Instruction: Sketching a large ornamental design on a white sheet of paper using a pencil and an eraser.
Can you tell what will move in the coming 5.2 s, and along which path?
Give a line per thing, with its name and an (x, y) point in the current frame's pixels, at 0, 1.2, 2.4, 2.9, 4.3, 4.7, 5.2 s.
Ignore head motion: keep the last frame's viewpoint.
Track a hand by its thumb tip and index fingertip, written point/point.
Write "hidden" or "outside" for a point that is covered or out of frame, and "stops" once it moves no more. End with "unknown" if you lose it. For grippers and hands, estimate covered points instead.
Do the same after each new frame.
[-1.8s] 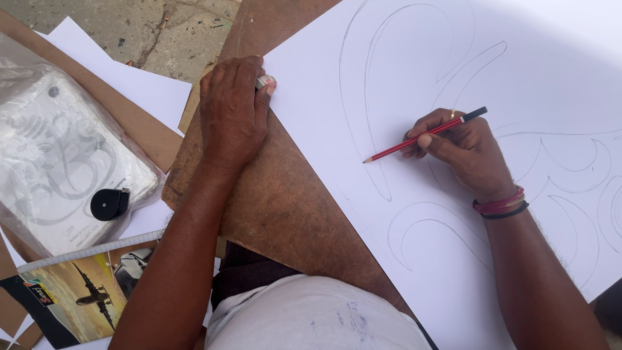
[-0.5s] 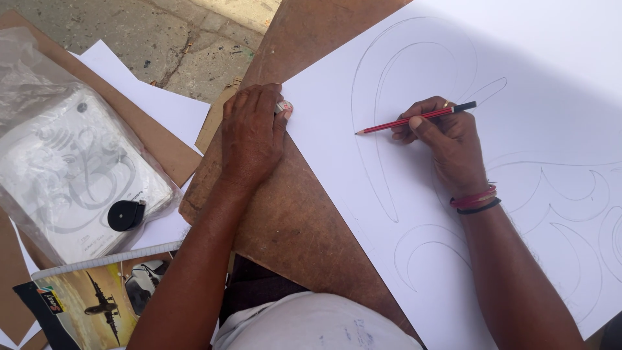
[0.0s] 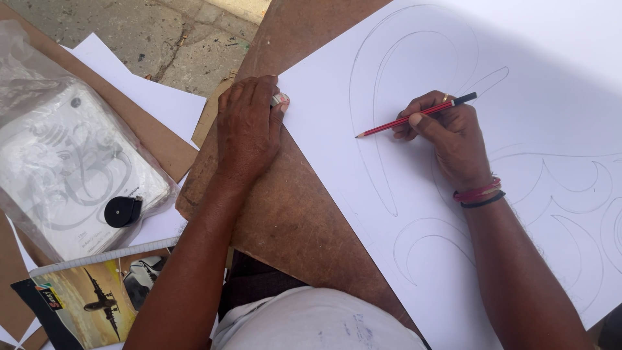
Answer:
red and black pencil: (417, 116) hidden (471, 106) (470, 107) (463, 108) (462, 108) (468, 107)
small white eraser: (280, 101) (286, 163) (367, 105) (363, 102) (373, 157) (389, 179) (377, 122)
large white sheet with pencil sketch: (510, 141) (557, 92) (547, 122) (549, 134) stops
left hand: (285, 100)/(275, 81) (284, 162)/(276, 158) (365, 109)/(362, 107) (359, 105)/(359, 98) (369, 161)/(368, 156) (382, 184)/(385, 177) (368, 132)/(380, 119)
right hand: (414, 115)/(407, 118) (556, 200)/(581, 182) (438, 130)/(459, 99) (437, 131)/(457, 103) (434, 132)/(452, 105) stops

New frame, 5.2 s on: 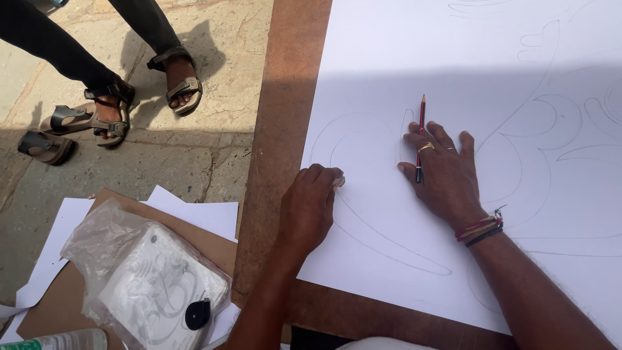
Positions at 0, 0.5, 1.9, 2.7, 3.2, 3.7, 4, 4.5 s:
red and black pencil: (421, 138) (420, 140) (423, 158) (521, 210) (388, 183) (395, 181) stops
small white eraser: (338, 181) hidden (310, 222) (300, 204) (327, 198) (331, 213) (337, 218) (343, 229)
large white sheet with pencil sketch: (496, 141) (496, 141) (496, 141) (500, 124) (481, 145) stops
left hand: (334, 191)/(339, 178) (332, 192)/(348, 187) (308, 229)/(308, 215) (297, 211)/(295, 197) (325, 202)/(323, 197) (326, 215)/(324, 216) (332, 222)/(329, 224) (335, 231)/(332, 228)
right hand: (401, 167)/(408, 140) (403, 169)/(410, 142) (405, 184)/(413, 153) (479, 243)/(494, 205) (372, 228)/(375, 185) (378, 230)/(382, 181) stops

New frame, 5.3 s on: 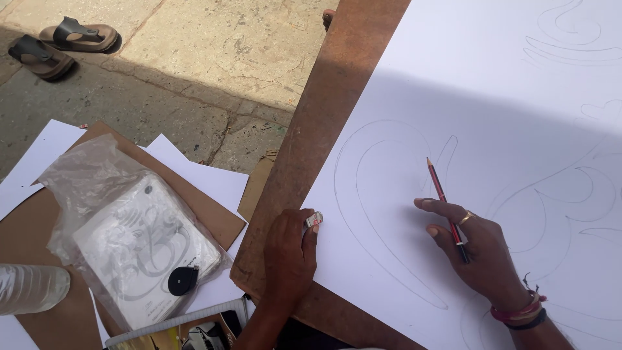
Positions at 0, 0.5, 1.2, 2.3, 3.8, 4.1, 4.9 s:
red and black pencil: (448, 210) (402, 185) (403, 188) (402, 189) (445, 209) stops
small white eraser: (314, 220) (336, 169) (353, 141) (366, 132) (365, 204) (370, 215) (343, 243)
left hand: (311, 227)/(310, 214) (334, 174)/(333, 162) (345, 144)/(353, 135) (353, 136)/(366, 128) (367, 208)/(357, 205) (369, 214)/(360, 211) (345, 249)/(338, 240)
right hand: (427, 230)/(425, 207) (385, 216)/(387, 183) (385, 218)/(388, 183) (384, 219)/(387, 182) (419, 238)/(430, 202) stops

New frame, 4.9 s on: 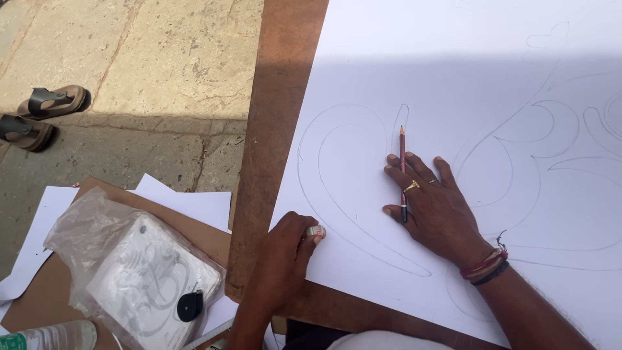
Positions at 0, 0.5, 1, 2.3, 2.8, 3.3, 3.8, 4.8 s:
red and black pencil: (403, 174) (334, 236) (400, 181) (325, 293) (289, 198) (354, 165) (332, 151) (327, 161)
small white eraser: (315, 231) (251, 214) (333, 194) (189, 229) (191, 245) (215, 250) (248, 234) (289, 238)
left hand: (317, 237)/(310, 230) (248, 221)/(245, 210) (333, 196)/(324, 194) (192, 231)/(188, 223) (189, 251)/(186, 242) (213, 253)/(211, 246) (242, 240)/(249, 233) (287, 241)/(291, 237)
right hand: (383, 210)/(389, 169) (330, 276)/(321, 243) (384, 215)/(385, 177) (334, 300)/(319, 264) (289, 250)/(285, 205) (349, 171)/(334, 163) (329, 148)/(322, 152) (324, 159)/(317, 161)

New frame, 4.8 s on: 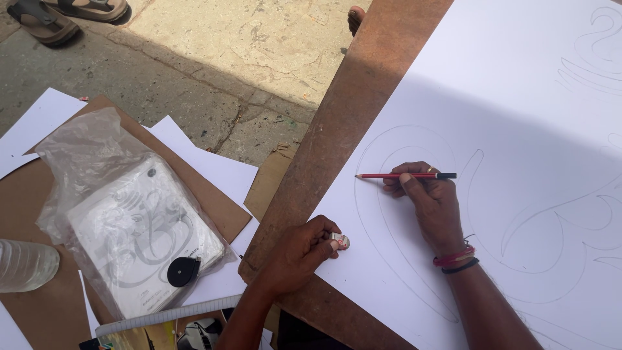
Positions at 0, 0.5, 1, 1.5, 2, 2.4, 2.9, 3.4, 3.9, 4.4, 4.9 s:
red and black pencil: (406, 176) (408, 173) (407, 177) (411, 169) (407, 176) (408, 173) (409, 170) (407, 178) (407, 185) (409, 188) (410, 195)
right hand: (406, 173)/(393, 172) (408, 171)/(396, 170) (406, 176)/(393, 180) (410, 167)/(397, 168) (409, 173)/(396, 177) (408, 171)/(395, 171) (410, 168)/(397, 168) (406, 174)/(395, 181) (406, 183)/(395, 189) (409, 187)/(397, 194) (410, 193)/(400, 201)

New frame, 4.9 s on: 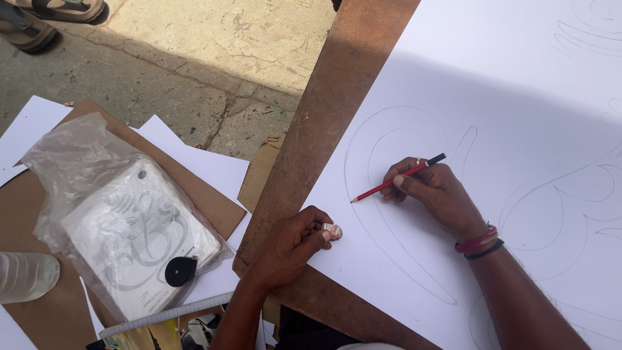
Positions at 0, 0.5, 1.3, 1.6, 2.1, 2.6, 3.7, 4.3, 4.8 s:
red and black pencil: (398, 178) (413, 182) (458, 217) (410, 242) (494, 221) (496, 191) (457, 137) (450, 148) (447, 161)
small white eraser: (332, 231) (331, 230) (359, 246) (383, 256) (457, 234) (461, 208) (427, 155) (422, 167) (419, 181)
large white sheet with pencil sketch: (520, 170) (520, 170) (562, 182) (567, 160) stops
left hand: (332, 232)/(333, 230) (329, 230)/(330, 227) (357, 250)/(356, 249) (382, 262)/(383, 258) (340, 272)/(349, 221) (380, 286)/(389, 227) (399, 206)/(410, 142) stops
right hand: (399, 176)/(389, 185) (409, 189)/(400, 196) (438, 226)/(430, 218) (380, 270)/(378, 247) (451, 239)/(460, 228) (463, 195)/(457, 189) (429, 163)/(430, 150) (428, 175)/(423, 161) (428, 186)/(418, 175)

